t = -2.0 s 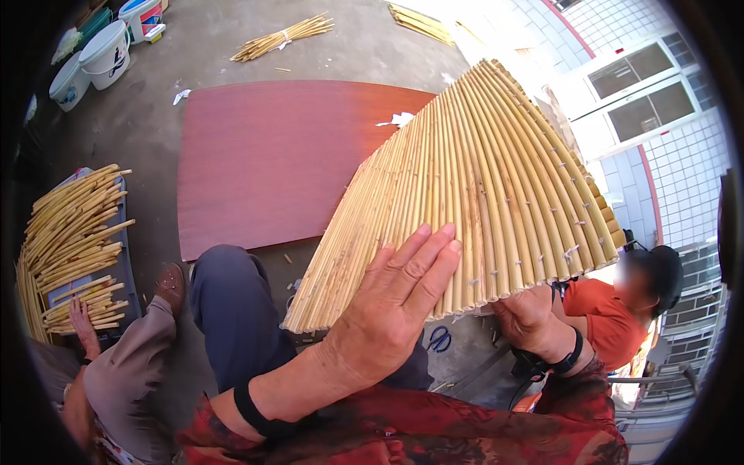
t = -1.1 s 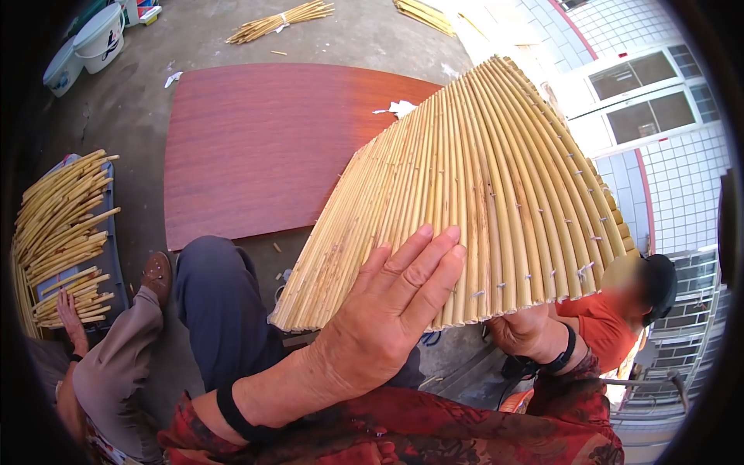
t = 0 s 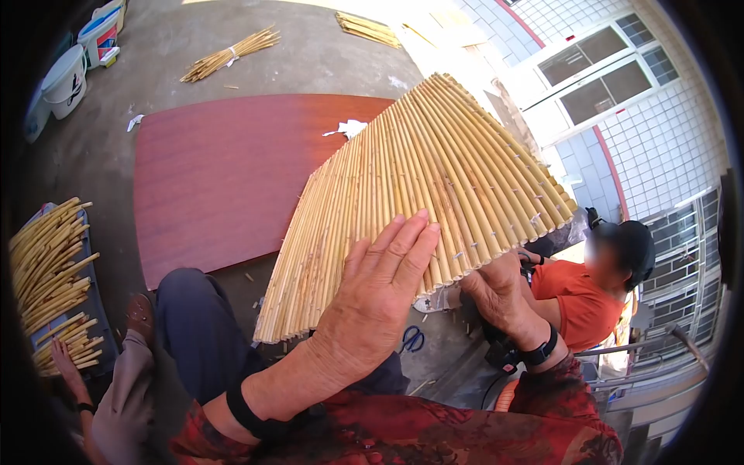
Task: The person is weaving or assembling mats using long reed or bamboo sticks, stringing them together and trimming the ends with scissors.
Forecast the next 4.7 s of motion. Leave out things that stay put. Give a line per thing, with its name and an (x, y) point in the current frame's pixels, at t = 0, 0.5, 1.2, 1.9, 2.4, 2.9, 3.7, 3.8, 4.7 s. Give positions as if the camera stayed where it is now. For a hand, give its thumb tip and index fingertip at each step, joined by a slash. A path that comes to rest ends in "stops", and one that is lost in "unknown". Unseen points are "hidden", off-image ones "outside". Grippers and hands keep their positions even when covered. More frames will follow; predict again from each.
woven reed mat: (395, 198) (401, 181) (388, 139) (306, 142) (409, 162) (411, 198) (404, 201) (403, 204) (235, 206)
needle with white string: (439, 298) (438, 274) (406, 238) (355, 211) (430, 266) hidden hidden hidden hidden
left hand: (409, 285)/(430, 228) (374, 285)/(415, 218) (337, 265)/(356, 185) (309, 256)/(289, 183) (376, 286)/(409, 217) (388, 303)/(431, 244) (378, 301)/(419, 252) (377, 299)/(419, 252) (256, 277)/(266, 253)
right hand: (452, 271)/(453, 259) (444, 267)/(446, 252) (430, 234)/(430, 219) (380, 221)/(373, 207) (453, 270)/(440, 257) (455, 284)/(446, 291) (442, 285)/(435, 295) (445, 285)/(431, 293) (371, 308)/(361, 297)

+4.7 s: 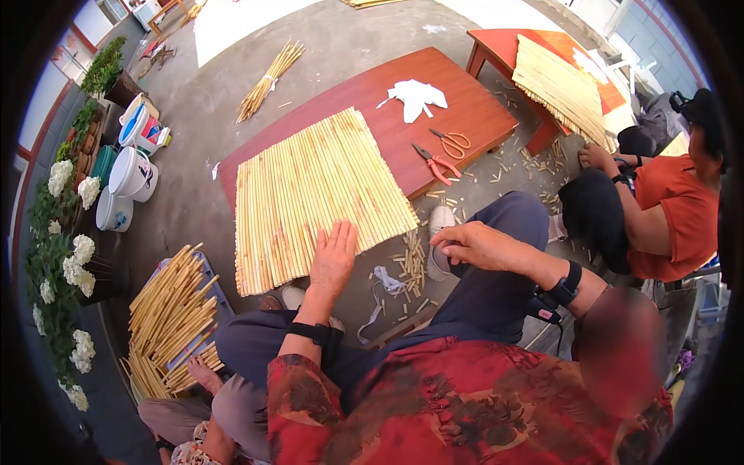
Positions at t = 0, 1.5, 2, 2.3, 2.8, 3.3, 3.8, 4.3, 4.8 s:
red-handled pliers: (435, 163) (430, 161) (387, 213) (378, 254) (363, 252) (365, 252) (360, 252) (357, 253) (377, 209)
left hand: (350, 248)/(352, 225) (356, 289)/(349, 275) (389, 250)/(398, 250) (384, 260)/(391, 257) (380, 261)/(383, 253) (371, 261)/(377, 254) (344, 250)/(355, 248) (344, 249)/(352, 248) (339, 256)/(344, 253)
right hand: (447, 250)/(438, 242) (443, 162)/(448, 159) (398, 216)/(405, 214) (389, 252)/(399, 247) (380, 259)/(386, 245) (387, 260)/(385, 242) (384, 263)/(385, 245) (382, 268)/(382, 246) (401, 225)/(406, 206)

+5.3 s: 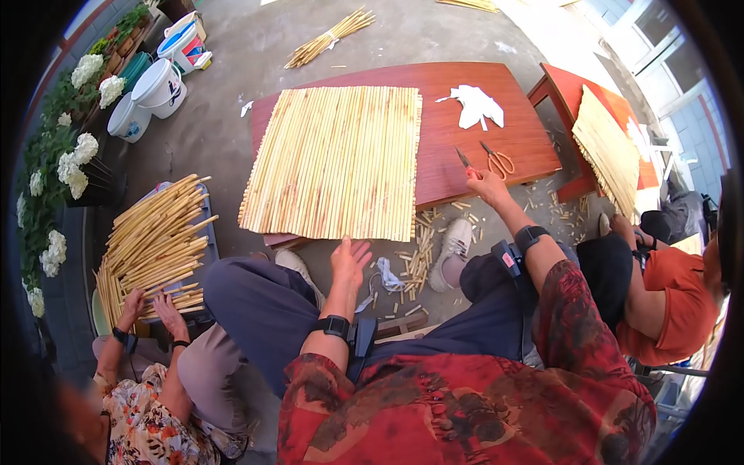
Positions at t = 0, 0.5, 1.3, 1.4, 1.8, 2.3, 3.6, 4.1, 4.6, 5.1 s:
needle with white string: (385, 207) (379, 221) (374, 230) (373, 231) (368, 240) hidden (418, 267) (423, 268) (414, 292) (431, 276)
left hand: (346, 236)/(352, 238) (347, 229)/(353, 231) (358, 233)/(359, 226) (358, 232)/(360, 226) (358, 232)/(360, 225) (356, 225)/(370, 234) (387, 258)/(394, 242) (418, 284)/(418, 279) (412, 293)/(416, 285) (410, 280)/(413, 278)
right hand: (468, 182)/(468, 177) (473, 181)/(486, 168) (374, 226)/(375, 220) (373, 226)/(373, 222) (371, 237)/(373, 239) (350, 253)/(354, 258) (432, 291)/(441, 281) (428, 270)/(419, 243) (413, 305)/(404, 301) (467, 278)/(465, 272)

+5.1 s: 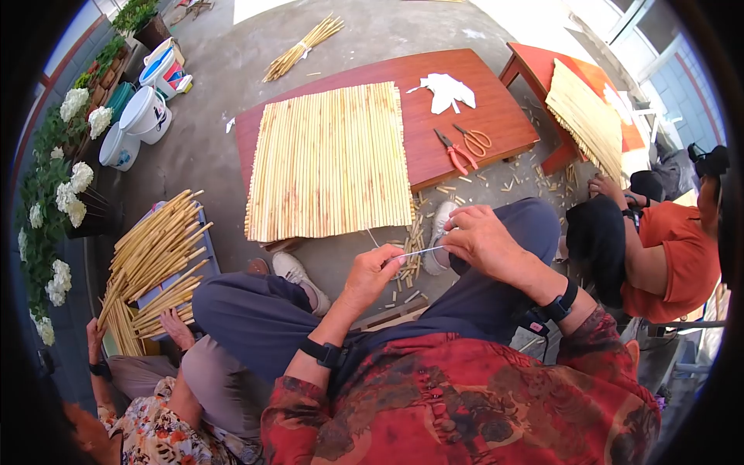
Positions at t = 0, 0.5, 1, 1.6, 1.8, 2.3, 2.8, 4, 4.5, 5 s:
needle with white string: (418, 251) (420, 215) (405, 148) (367, 227) (367, 227) (367, 227) (367, 225) (365, 225) (366, 222) (367, 218)
left hand: (400, 258)/(402, 256) (399, 244)/(407, 245) (361, 232)/(365, 233) (363, 229)/(373, 225) (364, 228)/(374, 224) stops
right hand: (453, 247)/(451, 242) (436, 204)/(441, 200) (401, 167)/(396, 166) (376, 225)/(372, 224) (377, 225)/(372, 224) (377, 224)/(374, 223) (379, 223)/(374, 223) (374, 219)/(374, 221) (374, 221)/(375, 222) (365, 199)/(362, 191)

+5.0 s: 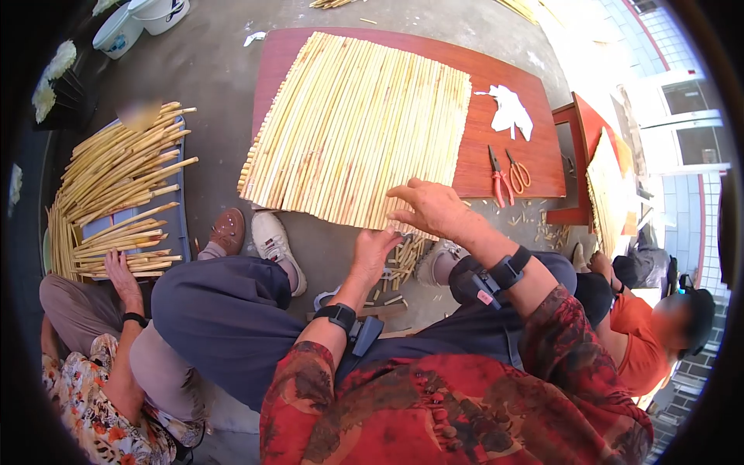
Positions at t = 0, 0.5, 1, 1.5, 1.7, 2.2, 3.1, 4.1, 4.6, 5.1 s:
woven reed mat: (360, 128) (388, 129) (471, 173) (607, 377) (615, 382) (618, 439) (625, 429) (520, 325) (480, 278) (482, 278)
needle with white string: (393, 216) (395, 213) (376, 185) (482, 403) (496, 396) (497, 375) (499, 383) (607, 295) (460, 396) (433, 404)
left hand: (391, 229)/(392, 222) (400, 223)/(400, 215) (339, 244)/(346, 208) (457, 417)/(469, 393) (467, 408)/(486, 387) (474, 421)/(492, 379) (464, 417)/(492, 377) (405, 414)/(393, 365) (404, 424)/(378, 396) (388, 421)/(377, 394)
right hand: (411, 201)/(406, 189) (454, 214)/(448, 191) (423, 286)/(427, 243) (462, 308)/(451, 262) (499, 323)/(478, 302) (505, 379)/(509, 371) (500, 380)/(506, 377) (639, 273)/(635, 250) (477, 399)/(464, 383) (453, 405)/(434, 394)

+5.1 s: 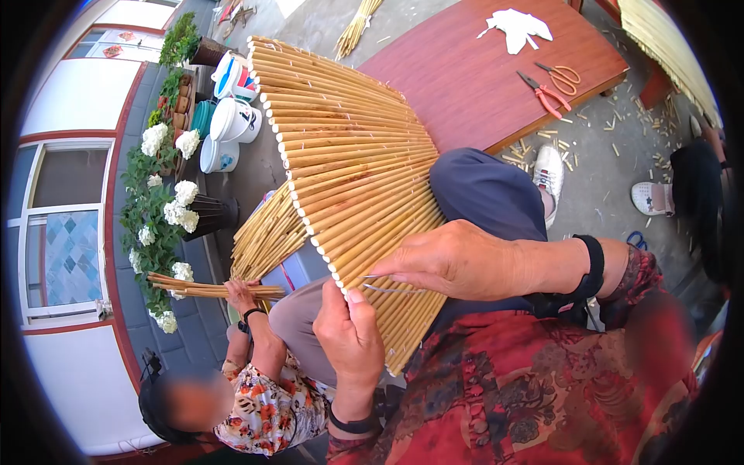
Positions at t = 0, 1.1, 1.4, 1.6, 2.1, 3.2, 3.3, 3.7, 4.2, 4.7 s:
woven reed mat: (357, 192) (356, 196) (356, 195) (358, 195) (377, 194) (389, 202) (395, 196) (401, 193) (406, 188) (413, 186)
needle with white string: (374, 279) (373, 288) (374, 288) (375, 288) (396, 292) (516, 268) (512, 272) (509, 280) (492, 267) (477, 255)
left hand: (352, 291)/(355, 277) (354, 296)/(354, 275) (354, 296)/(355, 275) (354, 295)/(356, 276) (393, 296)/(380, 272) (466, 329)/(413, 234) (473, 327)/(420, 234) (474, 327)/(427, 235) (475, 328)/(428, 234) (482, 327)/(430, 230)
right hand: (400, 287)/(381, 275) (406, 289)/(378, 277) (404, 288)/(380, 276) (403, 288)/(380, 277) (445, 298)/(423, 287) (528, 274)/(509, 264) (527, 274)/(504, 262) (519, 278)/(499, 270) (511, 279)/(497, 270) (507, 277)/(501, 271)

